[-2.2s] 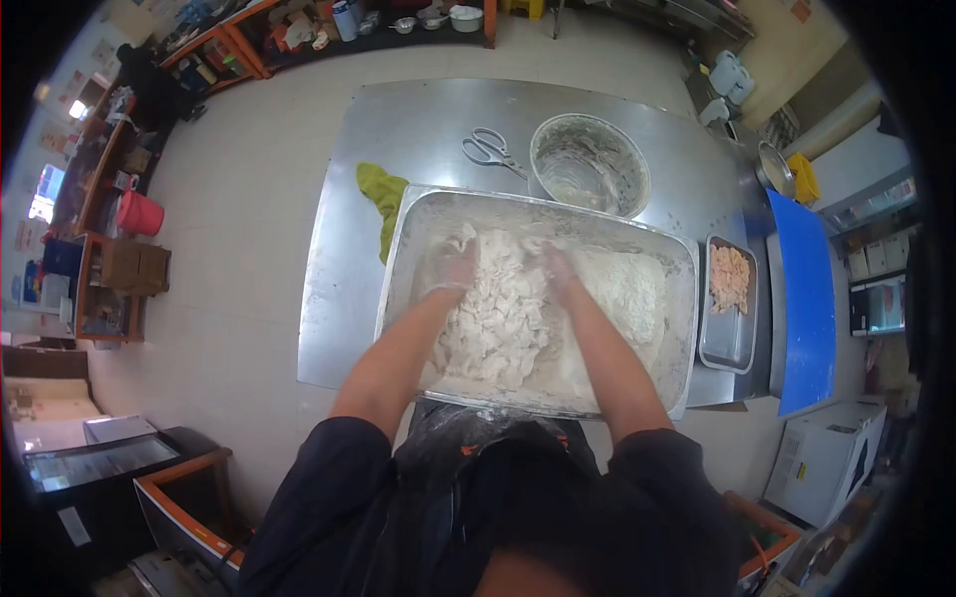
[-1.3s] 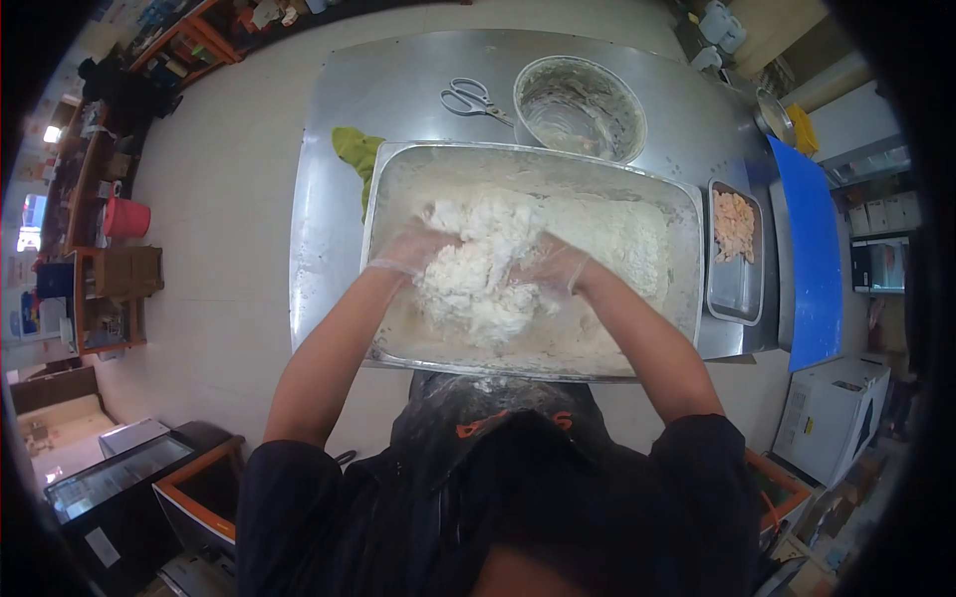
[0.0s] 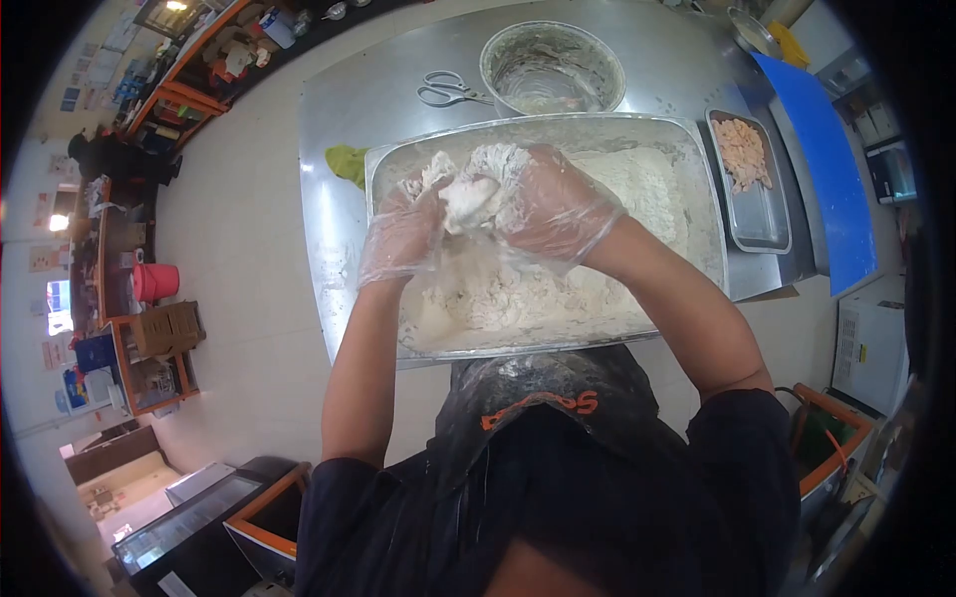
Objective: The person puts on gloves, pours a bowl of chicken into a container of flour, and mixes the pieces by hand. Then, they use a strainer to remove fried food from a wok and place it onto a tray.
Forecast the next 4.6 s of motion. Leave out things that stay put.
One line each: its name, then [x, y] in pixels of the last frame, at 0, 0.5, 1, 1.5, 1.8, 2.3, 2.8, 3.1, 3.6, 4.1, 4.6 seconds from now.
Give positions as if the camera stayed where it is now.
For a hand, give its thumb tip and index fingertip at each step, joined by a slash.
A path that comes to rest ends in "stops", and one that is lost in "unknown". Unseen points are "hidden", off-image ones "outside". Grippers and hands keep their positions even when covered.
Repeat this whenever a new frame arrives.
flour-coated chicken pieces: [472, 197] [469, 204] [474, 199] [480, 214] [502, 249] [511, 273] [511, 271] [482, 216] [490, 242] [487, 216] [497, 215]
left hand: [446, 205]/[437, 179] [472, 245]/[443, 204] [446, 244]/[416, 242] [457, 258]/[454, 207] [439, 194]/[420, 205] [464, 252]/[455, 247] [489, 272]/[500, 264] [454, 251]/[431, 239] [450, 240]/[408, 206] [477, 229]/[426, 213] [458, 213]/[434, 204]
right hand: [483, 231]/[475, 182] [489, 223]/[477, 177] [509, 213]/[495, 173] [491, 214]/[477, 178] [547, 157]/[556, 157] [543, 238]/[545, 223] [522, 270]/[523, 253] [507, 239]/[508, 194] [531, 222]/[526, 181] [515, 211]/[520, 185] [533, 204]/[493, 181]

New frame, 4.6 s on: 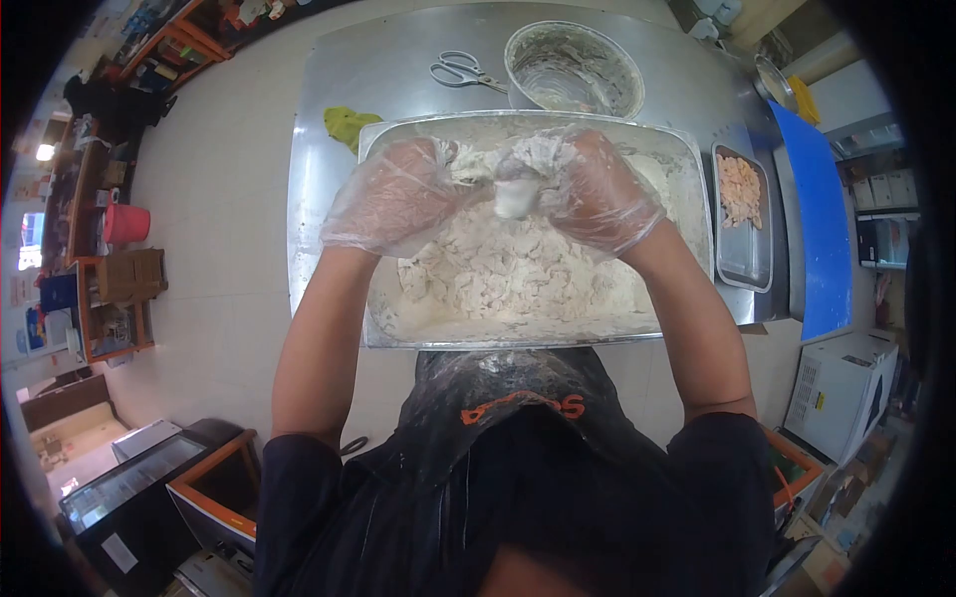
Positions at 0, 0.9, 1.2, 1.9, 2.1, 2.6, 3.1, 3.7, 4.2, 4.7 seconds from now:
flour-coated chicken pieces: [505, 201] [512, 195] [499, 256] [497, 230] [493, 240] [494, 266] [482, 191] [494, 241] [479, 225] [487, 196]
left hand: [465, 192]/[440, 179] [506, 243]/[494, 214] [471, 202]/[453, 201] [449, 149]/[444, 163] [466, 167]/[462, 168] [476, 248]/[480, 255] [447, 212]/[419, 185] [452, 209]/[430, 216] [449, 245]/[443, 220] [443, 215]/[403, 185]
right hand: [545, 197]/[510, 165] [546, 149]/[524, 108] [562, 179]/[553, 169] [548, 160]/[529, 158] [531, 188]/[522, 183] [512, 251]/[510, 244] [505, 204]/[500, 170] [536, 211]/[545, 224] [502, 241]/[501, 200] [519, 212]/[502, 166]

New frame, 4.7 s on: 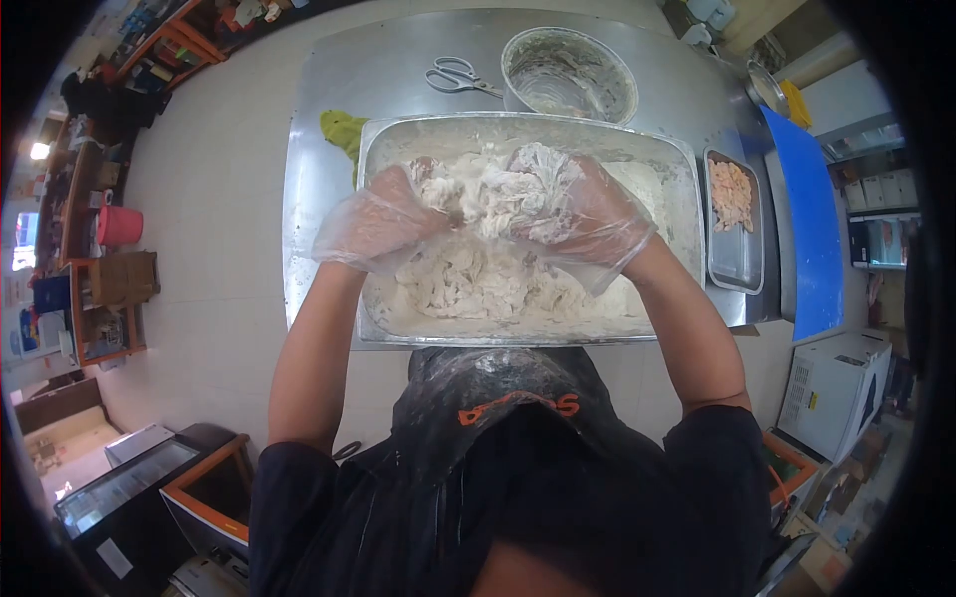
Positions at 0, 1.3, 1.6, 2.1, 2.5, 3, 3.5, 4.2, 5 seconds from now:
flour-coated chicken pieces: [490, 201] [497, 276] [494, 267] [458, 228] [460, 201] [459, 195] [445, 168] [493, 161] [490, 237]
left hand: [445, 220]/[405, 189] [455, 236]/[457, 186] [441, 237]/[400, 226] [442, 259]/[435, 247] [435, 242]/[398, 210] [444, 203]/[416, 184] [425, 216]/[415, 195] [457, 223]/[453, 186] [406, 203]/[407, 174]
right hand: [522, 218]/[506, 173] [523, 243]/[501, 200] [540, 255]/[553, 262] [470, 248]/[458, 231] [512, 242]/[531, 205] [536, 216]/[527, 181] [532, 210]/[497, 169] [530, 153]/[502, 115] [512, 176]/[528, 132]

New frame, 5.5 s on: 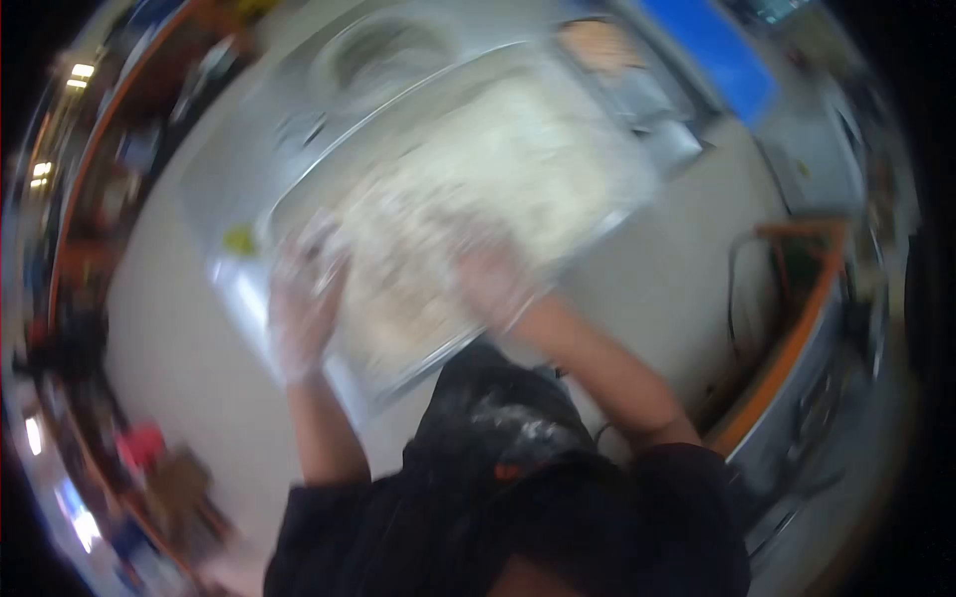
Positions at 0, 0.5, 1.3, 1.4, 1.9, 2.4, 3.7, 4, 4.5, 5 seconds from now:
wire strainer with wooden handle: hidden [807, 545] [804, 527] [804, 526] [820, 518] [819, 533] [822, 417] [824, 424] [840, 418] [831, 424]
golden fried food pieces: hidden [750, 557] [750, 557] [751, 556] [767, 542] [778, 563] [816, 391] stops
left hand: [341, 260]/[318, 228] [776, 394]/[795, 380] [847, 355]/[844, 345] [859, 345]/[854, 347] [847, 342]/[848, 333] [846, 361]/[846, 352] [864, 270]/[861, 265] [872, 302]/[870, 296] [865, 340]/[864, 343] [826, 351]/[819, 353]
right hand: [440, 271]/[437, 234] [782, 484]/[760, 481] [836, 491]/[843, 480] [836, 488]/[842, 478] [839, 482]/[841, 477] [839, 495]/[841, 493] [822, 389]/[816, 393] [824, 398]/[821, 397] [855, 401]/[855, 403] [834, 425]/[840, 393]

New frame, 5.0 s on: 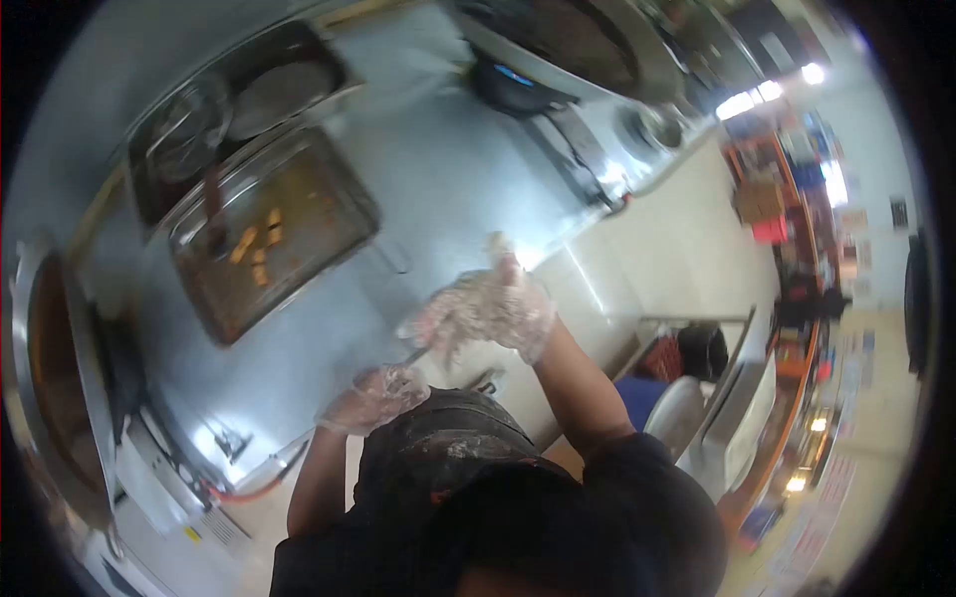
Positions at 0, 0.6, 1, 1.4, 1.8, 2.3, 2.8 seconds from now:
left hand: [406, 394]/[418, 383] [617, 255]/[604, 259] [604, 206]/[600, 212] [606, 207]/[601, 215] [607, 210]/[603, 211] [601, 221]/[596, 216] [605, 222]/[603, 217]
right hand: [495, 237]/[422, 321] [730, 429]/[707, 425] [750, 345]/[732, 343] [746, 256]/[735, 261] [748, 222]/[740, 230] [737, 177]/[731, 180] [739, 170]/[728, 174]

